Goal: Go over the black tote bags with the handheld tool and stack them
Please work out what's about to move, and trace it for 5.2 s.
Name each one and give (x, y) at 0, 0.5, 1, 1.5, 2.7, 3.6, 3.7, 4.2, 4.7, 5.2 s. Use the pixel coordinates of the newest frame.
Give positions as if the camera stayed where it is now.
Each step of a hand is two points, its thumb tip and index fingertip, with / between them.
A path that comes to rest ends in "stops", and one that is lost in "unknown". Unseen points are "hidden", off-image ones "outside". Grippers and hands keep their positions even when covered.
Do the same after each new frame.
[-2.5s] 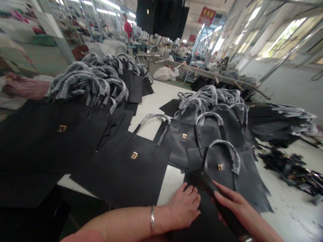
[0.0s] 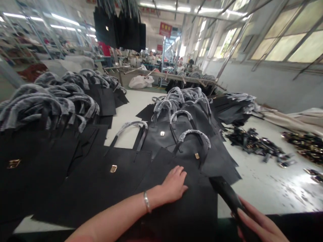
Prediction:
black handheld tool: (233, 203) (218, 200) (219, 182) (190, 182) hidden hidden (203, 175) (194, 162) (188, 170) (188, 172)
black tote bag with gold clasp: (179, 202) (173, 206) (177, 203) (176, 199) (172, 197) (109, 185) (107, 180) stops
black tote bag with gold clasp: (208, 165) (208, 165) (208, 165) (208, 165) (208, 165) (208, 165) (203, 172) (203, 172) (203, 181) (203, 179)
left hand: (188, 187)/(188, 174) (187, 195)/(187, 180) (188, 195)/(187, 183) (189, 196)/(186, 188) (170, 171)/(161, 155) (142, 148)/(141, 141) (176, 174)/(178, 163) (187, 184)/(190, 174) (184, 193)/(188, 184) (183, 194)/(187, 186)
right hand: (235, 205)/(231, 196) (217, 196)/(215, 189) (213, 179)/(216, 172) (183, 175)/(184, 169) unknown

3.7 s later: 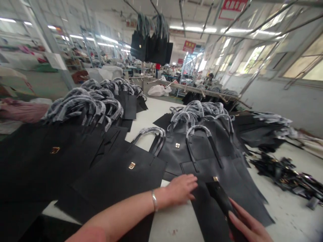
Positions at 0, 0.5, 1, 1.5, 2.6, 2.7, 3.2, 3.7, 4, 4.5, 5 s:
black handheld tool: (225, 206) (214, 186) (206, 194) (205, 197) (200, 189) (209, 186) (240, 206) (239, 202) (261, 215) (256, 217) (249, 212)
black tote bag with gold clasp: (222, 200) (221, 200) (219, 211) (219, 209) (217, 216) (212, 218) (214, 222) (214, 221) (206, 225) stops
left hand: (191, 195)/(194, 182) (203, 210)/(207, 198) (199, 221)/(204, 211) (198, 222)/(203, 213) (197, 224)/(200, 216) (193, 221)/(193, 216) (210, 219)/(212, 203) (208, 223)/(212, 206) (199, 234)/(206, 216) (195, 236)/(204, 220) (196, 236)/(203, 221)
right hand: (225, 203)/(223, 195) (207, 175)/(207, 171) (203, 186)/(203, 179) (200, 191)/(201, 184) (194, 181)/(195, 175) (203, 176)/(205, 169) (232, 189)/(234, 186) (230, 186)/(232, 182) (251, 202)/(252, 199) (248, 200)/(247, 200) (243, 197)/(243, 194)

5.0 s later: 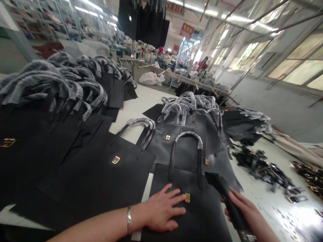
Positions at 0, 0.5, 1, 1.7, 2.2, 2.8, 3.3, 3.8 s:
black handheld tool: (230, 202) (221, 196) (216, 190) (234, 198) outside outside (222, 225) (220, 207)
black tote bag with gold clasp: (189, 216) (189, 216) (188, 216) (188, 215) (160, 191) (184, 227) (182, 222) (183, 222)
left hand: (179, 229)/(187, 213) (179, 228)/(187, 212) (179, 227)/(186, 212) (171, 182)/(168, 168) (195, 141)/(197, 137) (188, 202)/(189, 195) (186, 212)/(188, 197) (186, 214)/(188, 196)
right hand: (226, 190)/(225, 185) (215, 182)/(215, 179) (213, 178)/(217, 174) (230, 189)/(234, 183) outside outside/(252, 238) (220, 214)/(216, 205) (216, 201)/(216, 191)

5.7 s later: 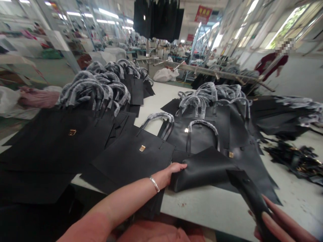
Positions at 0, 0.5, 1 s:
black handheld tool: hidden (242, 192) (235, 200)
black tote bag with gold clasp: (204, 169) (202, 171) (196, 194)
left hand: (188, 165)/(188, 174) (189, 170)/(189, 176) (202, 182)/(197, 170)

